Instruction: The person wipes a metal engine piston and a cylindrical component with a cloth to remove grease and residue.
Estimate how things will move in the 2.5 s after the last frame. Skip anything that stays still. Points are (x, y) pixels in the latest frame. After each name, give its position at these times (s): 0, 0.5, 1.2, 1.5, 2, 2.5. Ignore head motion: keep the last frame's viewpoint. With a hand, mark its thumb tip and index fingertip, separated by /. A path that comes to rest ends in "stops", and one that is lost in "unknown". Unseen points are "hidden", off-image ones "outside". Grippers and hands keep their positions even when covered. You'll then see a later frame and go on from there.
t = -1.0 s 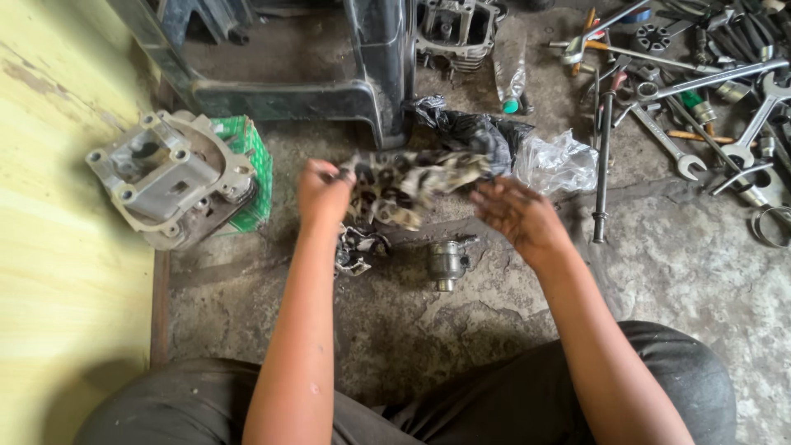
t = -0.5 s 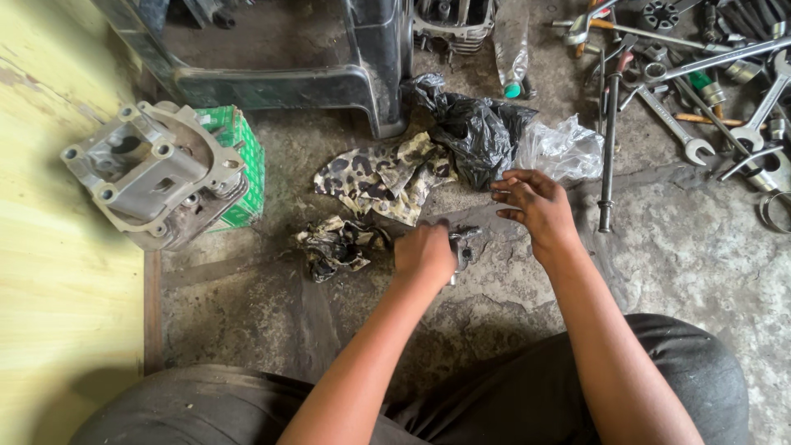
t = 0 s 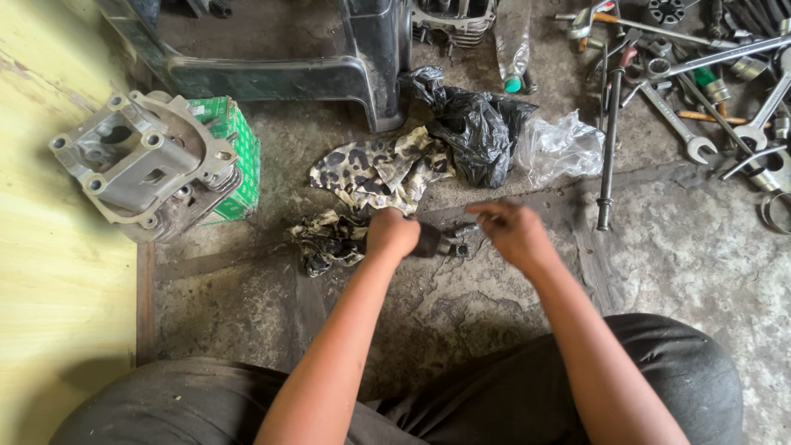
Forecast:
left hand: (415, 224)/(409, 231) (394, 246)/(402, 205) (401, 250)/(406, 233) (402, 249)/(407, 232) (403, 249)/(408, 239) (409, 250)/(411, 241)
right hand: (483, 222)/(470, 215) (454, 233)/(443, 224) stops

